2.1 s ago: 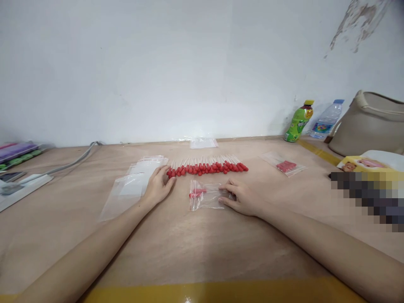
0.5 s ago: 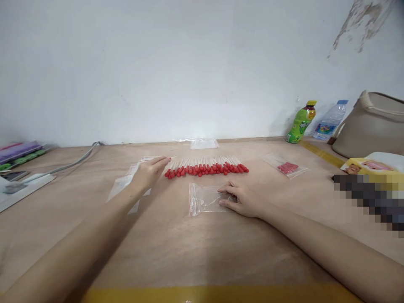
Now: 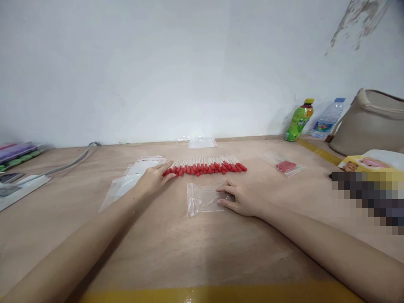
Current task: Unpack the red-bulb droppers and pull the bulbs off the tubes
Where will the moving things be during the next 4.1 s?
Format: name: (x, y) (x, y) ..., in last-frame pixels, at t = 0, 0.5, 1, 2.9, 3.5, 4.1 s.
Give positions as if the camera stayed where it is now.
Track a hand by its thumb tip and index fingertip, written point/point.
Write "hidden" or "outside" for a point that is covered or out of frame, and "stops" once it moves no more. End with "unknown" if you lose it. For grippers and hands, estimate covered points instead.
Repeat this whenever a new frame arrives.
clear zip bag: (206, 199) (206, 199) (206, 199) (124, 198) (124, 202) (124, 202)
clear zip bag: (283, 165) (283, 165) (283, 165) (273, 161) (237, 152) (203, 208)
empty clear plastic bag: (117, 193) (129, 184) (136, 178) (135, 183) stops
right hand: (220, 203)/(216, 192) (219, 204)/(214, 192) (220, 203)/(213, 190) (281, 167)/(279, 166) (252, 164)/(250, 152) (221, 197)/(217, 190)

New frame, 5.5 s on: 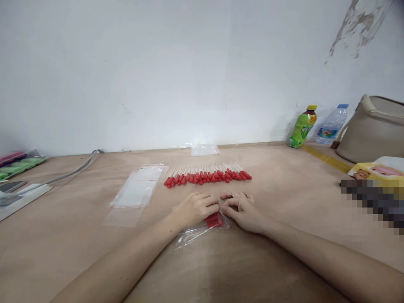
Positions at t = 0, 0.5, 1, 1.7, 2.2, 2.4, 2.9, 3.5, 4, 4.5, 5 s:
clear zip bag: (203, 226) (202, 227) (200, 219) (204, 214) (200, 208) (201, 209) (201, 209) (199, 210) stops
red-bulb dropper: hidden hidden hidden (202, 204) (200, 203) (201, 206) (216, 191) (214, 163) hidden hidden hidden
left hand: (219, 210)/(217, 210) (217, 206)/(217, 209) (206, 199)/(212, 201) (197, 227)/(196, 196) (195, 216)/(200, 196) (196, 216)/(201, 197) (194, 216)/(198, 196) (193, 218)/(197, 197) (194, 222)/(198, 198) (194, 223)/(200, 197) (196, 224)/(202, 201)
right hand: (222, 208)/(224, 215) (223, 208)/(220, 213) (226, 207)/(219, 210) (214, 206)/(209, 205) (208, 209)/(206, 197) (207, 206)/(205, 202) (225, 188)/(223, 186) (218, 165)/(214, 164) (221, 181)/(221, 184) (207, 219)/(208, 207) (212, 216)/(212, 207)

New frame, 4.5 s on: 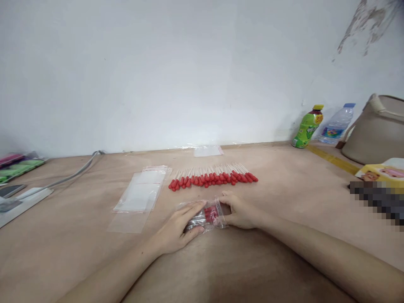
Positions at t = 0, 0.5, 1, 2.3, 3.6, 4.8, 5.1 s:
clear zip bag: (206, 215) (206, 218) hidden hidden (208, 213) (204, 216) (199, 223)
small bunch of red-bulb droppers: (206, 215) (210, 213) (214, 211) (234, 164) hidden hidden hidden
red-bulb dropper: hidden hidden (211, 217) (211, 217) (226, 193) hidden hidden
right hand: (215, 224)/(215, 211) (219, 220)/(219, 211) (218, 212)/(218, 211) (235, 164)/(236, 164) (233, 188)/(235, 188) (219, 228)/(209, 219) (232, 236)/(219, 226)

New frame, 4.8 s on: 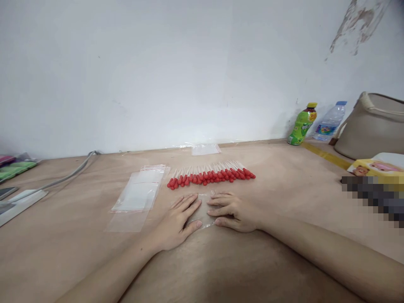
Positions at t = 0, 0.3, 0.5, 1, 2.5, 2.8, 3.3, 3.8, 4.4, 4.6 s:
clear zip bag: (204, 211) (199, 219) (197, 220) (143, 191) (140, 185) stops
red dropper bulb: hidden hidden hidden hidden (168, 173) (189, 194) (199, 197) (202, 199) stops
clear dropper tube: hidden hidden hidden hidden (181, 163) (211, 189) (212, 196) (209, 199) stops
left hand: (200, 225)/(203, 201) (193, 203)/(194, 198) (194, 208)/(188, 209) (133, 187)/(125, 171) (164, 175)/(164, 178) (184, 197)/(186, 193) (197, 202)/(201, 193) (203, 202)/(207, 197) (204, 204)/(207, 201) (203, 203)/(207, 201)
right hand: (218, 225)/(208, 216) (231, 232)/(218, 223) (230, 233)/(217, 221) (229, 226)/(217, 207) (228, 226)/(217, 207) (226, 201)/(222, 180) (212, 197)/(212, 198) (210, 203)/(206, 201) (212, 203)/(211, 207) (212, 203)/(210, 206)

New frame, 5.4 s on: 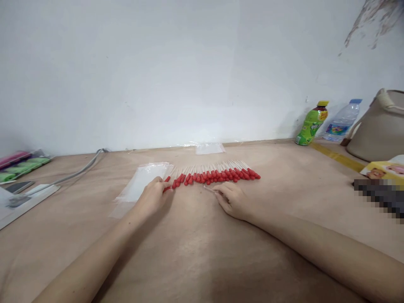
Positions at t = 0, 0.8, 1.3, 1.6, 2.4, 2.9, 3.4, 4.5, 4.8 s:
clear dropper tube: (211, 189) (197, 198) stops
red dropper bulb: (167, 179) (167, 179) (167, 178) (175, 174) (197, 209) (202, 209) (201, 210) (174, 193) (156, 188)
clear dropper tube: (174, 170) (174, 170) (173, 170) (187, 163) (210, 207) (208, 209) (209, 210) (217, 198) (208, 193)
left hand: (172, 189)/(172, 193) (166, 181)/(163, 185) (164, 177)/(162, 181) (171, 177)/(170, 178) (204, 212)/(206, 201) (204, 212)/(209, 204) (203, 213)/(207, 209) (176, 195)/(180, 190) (166, 184)/(163, 179)
right hand: (218, 194)/(211, 191) (195, 211)/(197, 201) (202, 215)/(203, 196) (220, 207)/(217, 188) (214, 209)/(211, 207) (209, 211)/(206, 212) (213, 212)/(208, 213) (226, 202)/(221, 197) (219, 198)/(212, 195)

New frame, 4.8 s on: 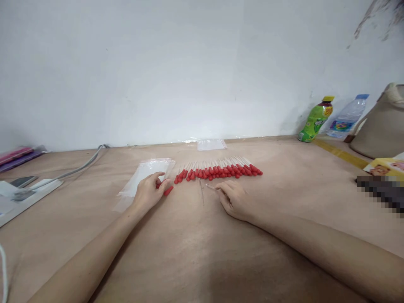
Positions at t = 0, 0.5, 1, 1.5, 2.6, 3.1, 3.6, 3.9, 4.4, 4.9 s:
red dropper bulb: (158, 183) hidden hidden hidden (164, 190) stops
red-bulb dropper: hidden hidden hidden (180, 171) (206, 198) (208, 202) (209, 204) (209, 204) (208, 206) (208, 209)
left hand: (168, 179)/(165, 174) (171, 179)/(168, 177) (176, 179)/(171, 175) (182, 172)/(181, 170) (192, 201)/(195, 200) (205, 204)/(209, 198) (205, 205)/(210, 202) (204, 206)/(209, 204) (203, 209)/(208, 206) (202, 212)/(205, 209)
right hand: (221, 193)/(214, 190) (205, 192)/(202, 189) (196, 206)/(196, 190) (193, 210)/(193, 197) (214, 202)/(210, 196) (211, 204)/(208, 201) (214, 205)/(211, 207) (214, 206)/(212, 209) (220, 208)/(215, 208) (224, 210)/(216, 208)

